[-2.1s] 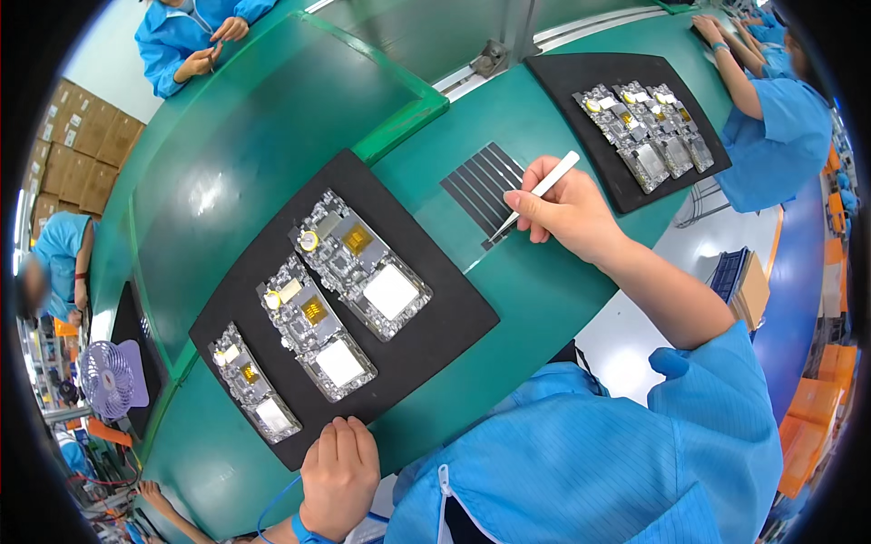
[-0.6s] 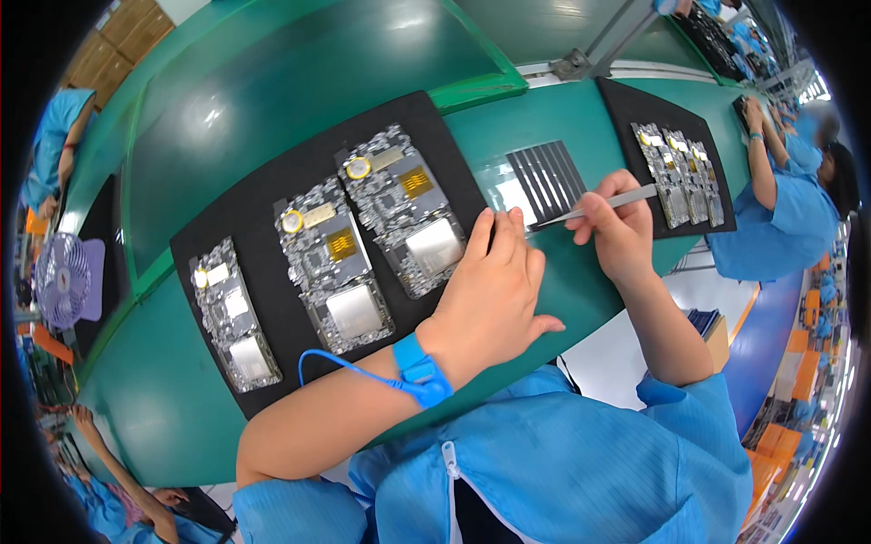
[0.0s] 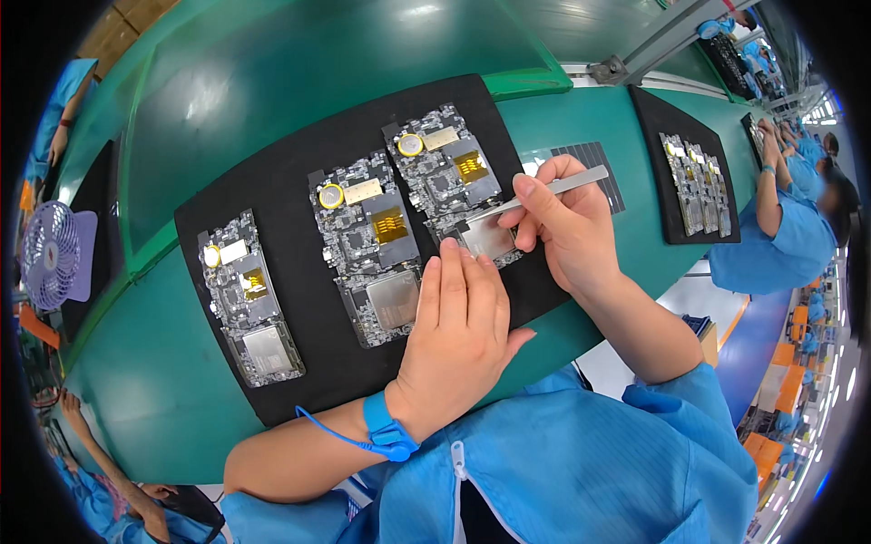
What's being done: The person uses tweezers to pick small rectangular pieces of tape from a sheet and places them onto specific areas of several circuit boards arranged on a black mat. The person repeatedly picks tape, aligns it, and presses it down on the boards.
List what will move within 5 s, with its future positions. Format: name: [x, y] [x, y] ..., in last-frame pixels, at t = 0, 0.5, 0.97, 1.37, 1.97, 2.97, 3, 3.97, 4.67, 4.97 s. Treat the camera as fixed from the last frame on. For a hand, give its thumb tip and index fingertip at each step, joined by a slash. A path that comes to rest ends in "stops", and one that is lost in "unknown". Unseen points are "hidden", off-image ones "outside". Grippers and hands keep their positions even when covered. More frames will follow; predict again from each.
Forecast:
metal tweezers: [539, 194] [537, 196] [539, 197] [549, 204] [538, 235] [612, 146] [612, 146] [631, 143] [484, 264] [477, 268]
clear sheet of black tape strips: [572, 174] [572, 174] [572, 174] [572, 174] [572, 174] [585, 188] [584, 188] [579, 184] [552, 188] [552, 188]
small black tape piece: hidden hidden hidden hidden hidden hidden hidden [566, 139] [393, 288] [391, 286]
left hand: [517, 336]/[485, 264] [517, 335]/[484, 266] [516, 333]/[485, 267] [516, 332]/[483, 266] [513, 336]/[482, 267] [578, 239]/[560, 173] [578, 239]/[560, 173] [579, 244]/[557, 172] [453, 386]/[411, 317] [455, 383]/[412, 317]
right hand: [526, 177]/[534, 181] [521, 182]/[532, 186] [519, 184]/[534, 187] [519, 196]/[535, 198] [496, 229]/[516, 226] [599, 133]/[605, 140] [599, 132]/[605, 139] [625, 127]/[626, 133] [455, 251]/[486, 247] [451, 255]/[482, 251]

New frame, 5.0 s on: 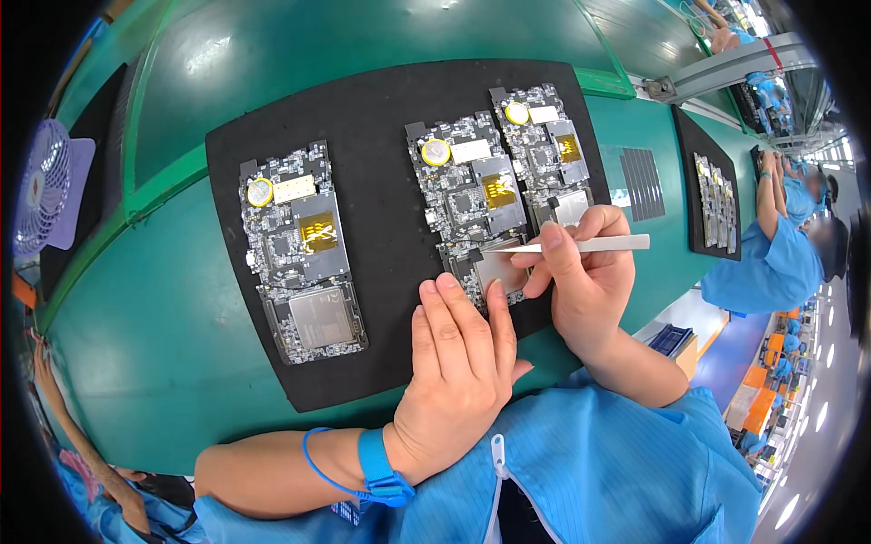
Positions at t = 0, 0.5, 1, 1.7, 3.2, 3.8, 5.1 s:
metal tweezers: [572, 246] [571, 249] [571, 254] [565, 273] [666, 160] [666, 159] [472, 225]
circuit board with coin cell: [472, 204] [472, 203] [468, 199] [470, 200] [468, 185] stops
circuit board with coin cell: [303, 252] [303, 252] [303, 252] [303, 252] [303, 252] [303, 252] [343, 228]
left hand: [515, 363]/[492, 289] [511, 362]/[489, 292] [513, 361]/[495, 297] [504, 360]/[490, 287] [625, 247]/[626, 182] [625, 247]/[625, 182] [446, 368]/[402, 323]
right hand: [550, 229]/[576, 231] [546, 234]/[571, 235] [541, 243]/[567, 239] [526, 263]/[554, 263] [652, 147]/[655, 154] [651, 145]/[656, 152] [445, 218]/[470, 202]

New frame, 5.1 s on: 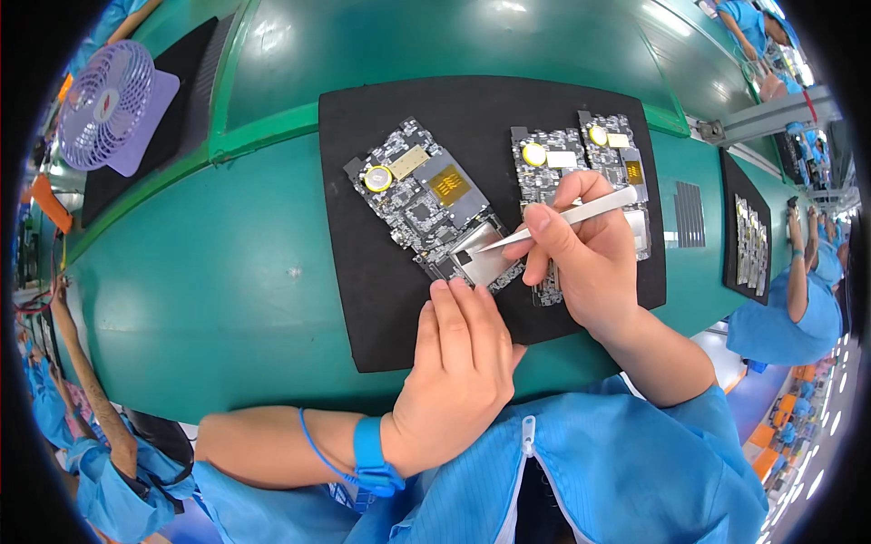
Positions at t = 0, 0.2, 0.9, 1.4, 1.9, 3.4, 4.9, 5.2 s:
metal tweezers: [558, 220] [539, 219] [540, 221] [543, 223] [547, 249] hidden [680, 193] [657, 251]
clear sheet of black tape strips: [685, 215] [685, 215] [685, 215] [685, 215] [685, 215] [685, 215] [654, 219] [620, 259]
circuit board with coin cell: [435, 207] [443, 211] [459, 213] [462, 214] [459, 210] [753, 228] stops
left hand: [506, 351]/[478, 300] [507, 347]/[472, 299] [515, 342]/[476, 298] [505, 336]/[476, 304] [491, 328]/[478, 288] [311, 316]/[294, 263] [592, 264]/[605, 224] [548, 295]/[549, 247]
right hand: [539, 209]/[557, 202] [517, 211]/[539, 202] [520, 213]/[543, 202] [520, 217]/[544, 204] [518, 246]/[542, 239] [687, 219]/[671, 208] [672, 235]/[680, 192] [649, 287]/[657, 241]

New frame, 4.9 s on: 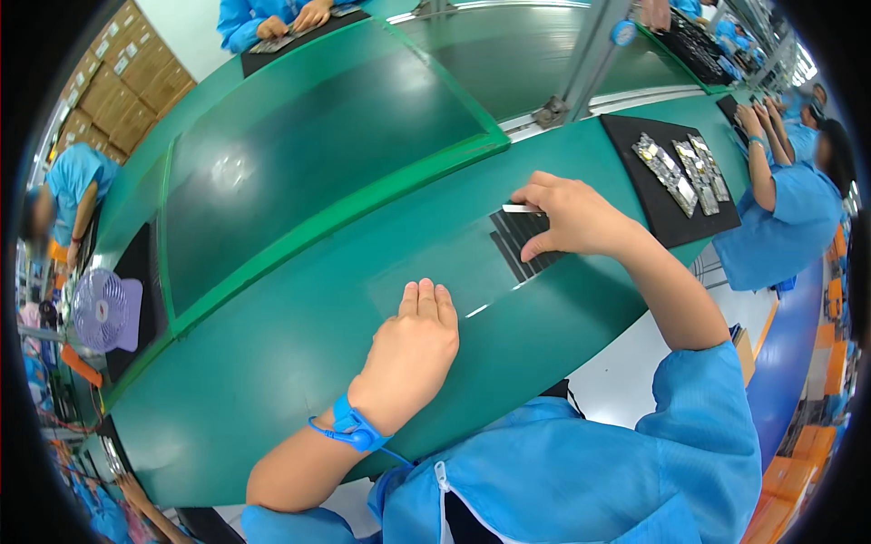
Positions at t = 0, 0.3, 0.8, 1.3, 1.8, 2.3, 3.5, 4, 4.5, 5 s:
metal tweezers: [524, 208] [505, 286] [494, 260] [482, 290] [489, 289] [488, 289] [512, 263] [487, 175] [502, 168] [497, 158]
clear sheet of black tape strips: [470, 265] [428, 326] [411, 351] [413, 349] [411, 351] [414, 351] [438, 357] [449, 363] [460, 361] [472, 342]
small black tape piece: hidden hidden hidden hidden hidden hidden [457, 297] [435, 194] hidden hidden
left hand: [435, 330]/[434, 290] [396, 372]/[377, 336] [454, 405]/[425, 350] [467, 401]/[452, 346] [468, 399]/[452, 348] [468, 398]/[453, 348] [494, 408]/[473, 356] [495, 421]/[483, 369] [466, 367]/[429, 299] [487, 390]/[481, 332]
right hand: [532, 255]/[526, 205] [510, 324]/[500, 277] [475, 231]/[473, 271] [465, 281]/[476, 287] [468, 285]/[481, 287] [469, 283]/[479, 287] [512, 237]/[512, 251] [493, 151]/[488, 165] [518, 156]/[508, 157] [513, 144]/[505, 153]

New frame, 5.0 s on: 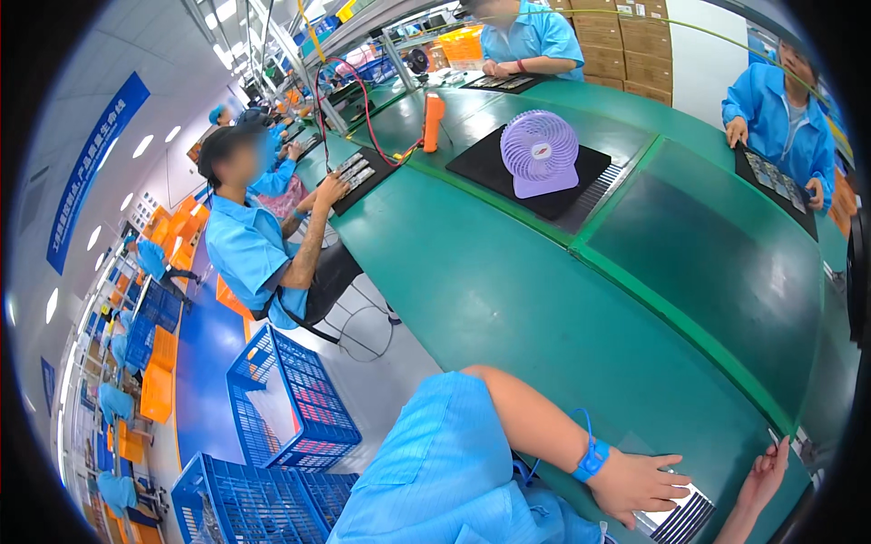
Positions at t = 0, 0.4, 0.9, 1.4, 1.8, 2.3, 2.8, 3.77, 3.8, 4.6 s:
metal tweezers: [776, 439] [777, 444] [774, 447] [784, 449] [788, 445] [813, 409] [811, 391] [776, 465] [775, 468] [762, 430]
clear sheet of black tape strips: [663, 503] [657, 503] [657, 503] [649, 502] [666, 485] [655, 500] stops
black foam mat: [776, 188] [776, 188] [776, 188] [776, 188] [776, 188] [722, 283] [716, 310] [699, 397] [700, 396] [690, 388]
circuit board with coin cell: hidden hidden [777, 278] [777, 278] [777, 278] [765, 280] [760, 310] [738, 386] [737, 386] [727, 395]
circuit board with coin cell: hidden hidden [753, 267] [753, 267] [753, 267] [738, 269] [733, 300] [714, 378] [715, 377] [706, 371]
circuit board with coin cell: hidden hidden [738, 268] [738, 268] [738, 268] [713, 265] [708, 299] [687, 376] [687, 373] [670, 359]
small black tape piece: hidden hidden hidden [772, 427] [777, 420] [800, 380] [787, 405] [755, 454] [753, 458] [729, 412]
left hand: [625, 530]/[672, 505] [663, 499]/[710, 461] [684, 425]/[709, 389] [597, 533]/[648, 503] [670, 434]/[686, 459] [686, 283]/[657, 252] [662, 315]/[659, 297] [610, 505]/[640, 491] [614, 501]/[641, 486] [688, 469]/[718, 442]
right hand: [787, 443]/[780, 442] [790, 446]/[782, 447] [785, 445]/[782, 444] [796, 444]/[788, 452] [799, 439]/[793, 446] [820, 401]/[815, 400] [820, 390]/[816, 393] [791, 457]/[783, 466] [788, 461]/[780, 472] [769, 418]/[770, 428]

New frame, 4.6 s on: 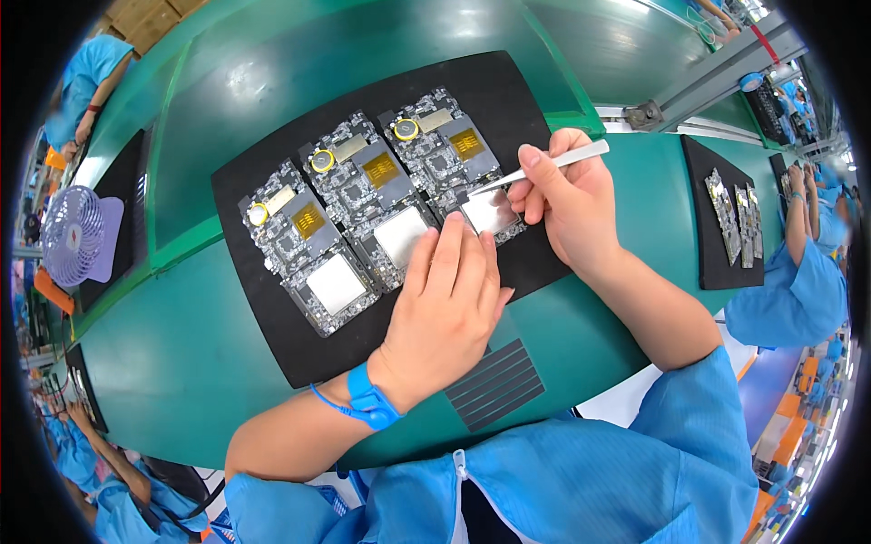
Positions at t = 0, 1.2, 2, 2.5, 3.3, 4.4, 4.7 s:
metal tweezers: [542, 167] [539, 167] [538, 165] [545, 175] [542, 207] [561, 318] [560, 320]
left hand: [491, 293]/[489, 238] [492, 292]/[492, 237] [491, 287]/[489, 240] [496, 287]/[497, 230] [502, 295]/[494, 229] [484, 412]/[493, 368] [487, 410]/[493, 367]
right hand: [533, 148]/[551, 153] [529, 148]/[548, 151] [525, 149]/[545, 151] [522, 165]/[544, 163] [505, 205]/[530, 196] [543, 314]/[563, 306] [547, 312]/[568, 304]

